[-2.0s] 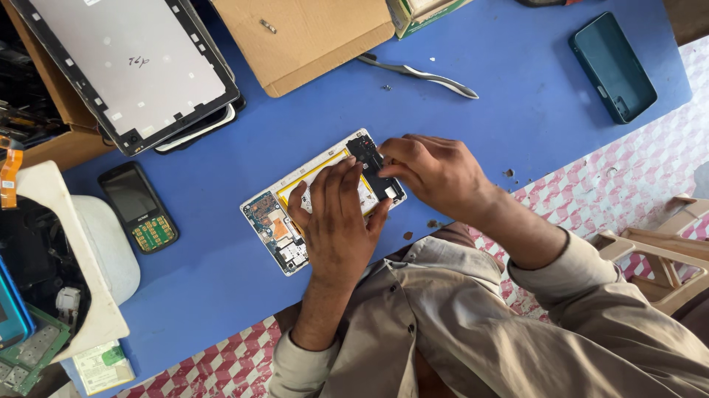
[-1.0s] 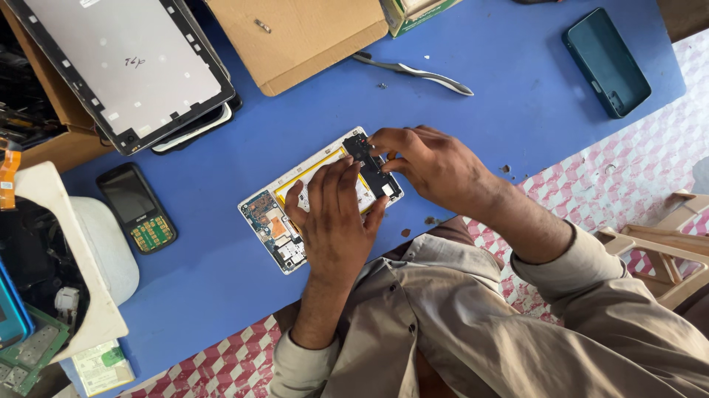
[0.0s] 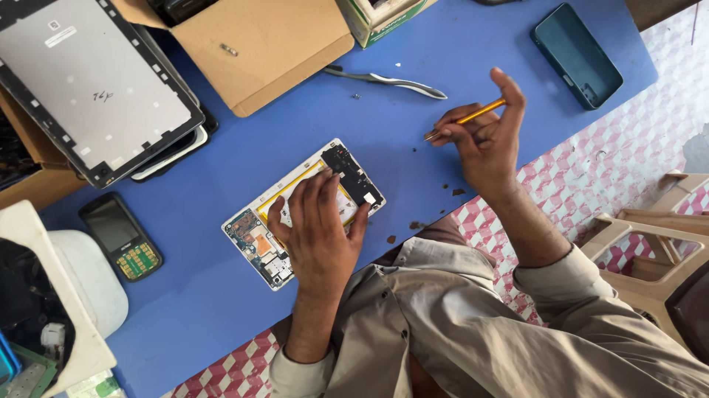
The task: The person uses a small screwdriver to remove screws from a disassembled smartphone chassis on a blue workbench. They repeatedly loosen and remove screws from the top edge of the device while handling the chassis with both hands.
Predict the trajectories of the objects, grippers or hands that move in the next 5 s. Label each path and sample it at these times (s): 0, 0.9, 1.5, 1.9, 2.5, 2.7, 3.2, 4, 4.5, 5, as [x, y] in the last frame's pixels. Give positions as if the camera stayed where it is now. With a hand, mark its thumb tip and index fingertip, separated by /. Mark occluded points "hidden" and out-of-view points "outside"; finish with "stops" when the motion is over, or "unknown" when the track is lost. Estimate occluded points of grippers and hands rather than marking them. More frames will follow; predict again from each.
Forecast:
small orange precision screwdriver: [468, 118] [456, 123] [455, 121] [462, 121] [461, 122] [461, 122] [464, 119] [378, 115] [372, 115] [371, 116]
left hand: [367, 204]/[332, 176] [481, 325]/[493, 315] [283, 216]/[287, 209] [221, 207]/[219, 203] [222, 206]/[221, 204] [223, 207]/[222, 205] [226, 208]/[225, 205] [252, 205]/[248, 202] stops
right hand: [446, 114]/[492, 65] [444, 125]/[478, 86] [443, 123]/[477, 80] [446, 126]/[481, 82] [445, 127]/[478, 81] [445, 128]/[477, 83] [449, 123]/[484, 80] [362, 121]/[387, 65] [355, 122]/[374, 72] [355, 121]/[375, 72]

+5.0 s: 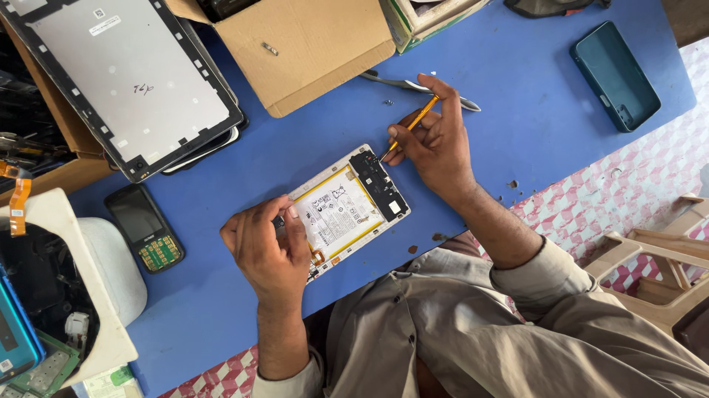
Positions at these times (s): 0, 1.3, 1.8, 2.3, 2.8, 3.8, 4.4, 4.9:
small orange precision screwdriver: [412, 125] [411, 131] [385, 149] hidden hidden hidden hidden [382, 149]
left hand: [292, 208]/[284, 201] [291, 208]/[283, 200] [293, 205]/[285, 200] [304, 206]/[289, 198] stops
right hand: [395, 129]/[421, 81] [395, 135]/[425, 84] [375, 165]/[384, 122] [383, 170]/[363, 148] [369, 169]/[362, 148] [372, 171]/[362, 148] [369, 180]/[359, 160] [381, 165]/[375, 142]

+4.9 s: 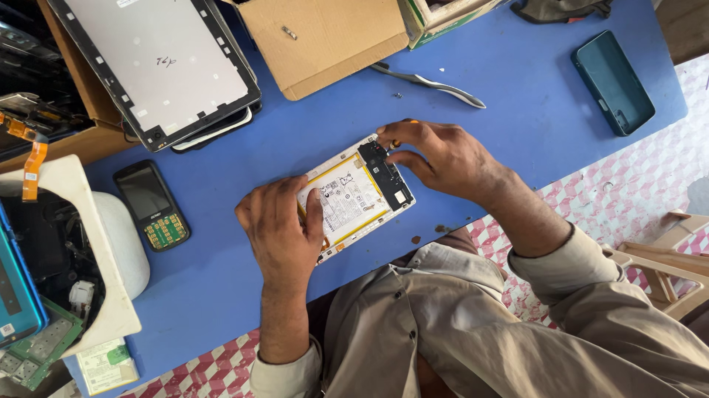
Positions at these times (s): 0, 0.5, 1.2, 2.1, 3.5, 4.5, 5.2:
small orange precision screwdriver: [395, 138] [390, 146] hidden [393, 142] [392, 142] [400, 132] [408, 130]
right hand: [392, 155]/[390, 130] [385, 157]/[385, 133] [381, 159]/[388, 130] [385, 162]/[391, 128] [387, 159]/[389, 130] [383, 140]/[393, 111] [404, 149]/[410, 120]

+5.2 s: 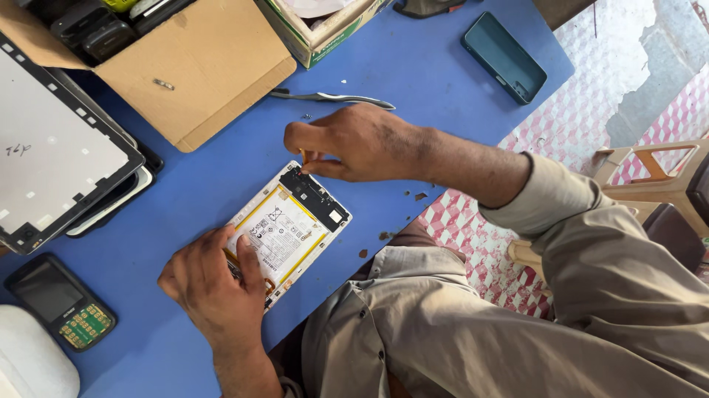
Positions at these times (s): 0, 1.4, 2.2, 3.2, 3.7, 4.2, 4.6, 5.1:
small orange precision screwdriver: [302, 157] hidden [303, 179] [289, 184] [309, 181] [332, 206] [426, 185] [430, 118]
left hand: [244, 237]/[227, 230] [246, 238]/[227, 231] [237, 242]/[220, 231] [160, 321]/[152, 313] [158, 358]/[144, 353] [180, 363]/[163, 356] [161, 358]/[150, 346] [159, 333]/[150, 324]
right hand: [306, 176]/[301, 148] [329, 172]/[316, 172] [309, 180]/[316, 172] [314, 171]/[308, 172] [310, 169]/[304, 171] [328, 206]/[319, 199] [417, 191]/[405, 177] [429, 118]/[420, 113]

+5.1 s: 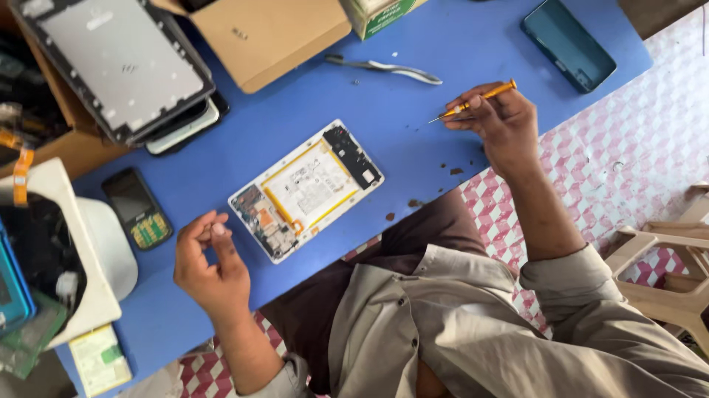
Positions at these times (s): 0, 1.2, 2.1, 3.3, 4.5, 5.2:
small orange precision screwdriver: [476, 101] [460, 97] [457, 98] [455, 101] [432, 113] [393, 124]
left hand: [216, 223]/[211, 215] [217, 221]/[216, 217] [220, 219]/[221, 218] [231, 216]/[231, 215] [256, 221]/[259, 218] [368, 173]/[354, 161]
right hand: [474, 100]/[468, 96] [449, 102]/[485, 54] [449, 105]/[481, 59] [448, 108]/[474, 63] [424, 119]/[452, 66] [387, 134]/[405, 82]

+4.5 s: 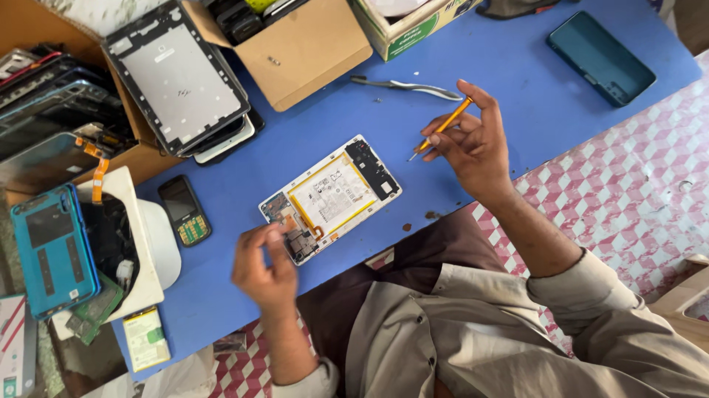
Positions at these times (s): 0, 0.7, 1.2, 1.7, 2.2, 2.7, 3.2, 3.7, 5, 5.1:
small orange precision screwdriver: [442, 127] [405, 138] [403, 144] [404, 145] [406, 146] [404, 151] [401, 124] [383, 137] [368, 141] [367, 141]
left hand: [272, 226]/[275, 223] [380, 184]/[366, 173] [377, 183]/[367, 180] [378, 185]/[369, 185] [378, 185]/[369, 189] [380, 185]/[370, 184] [378, 185]/[354, 167] [348, 190]/[344, 183] [326, 168]/[324, 158] [330, 142]/[324, 142]
right hand: [434, 132]/[461, 81] [399, 147]/[416, 98] [399, 152]/[414, 103] [400, 153]/[413, 106] [400, 156]/[413, 115] [398, 162]/[411, 120] [391, 138]/[413, 87] [380, 144]/[390, 111] [368, 151]/[366, 124] [367, 152]/[366, 125]

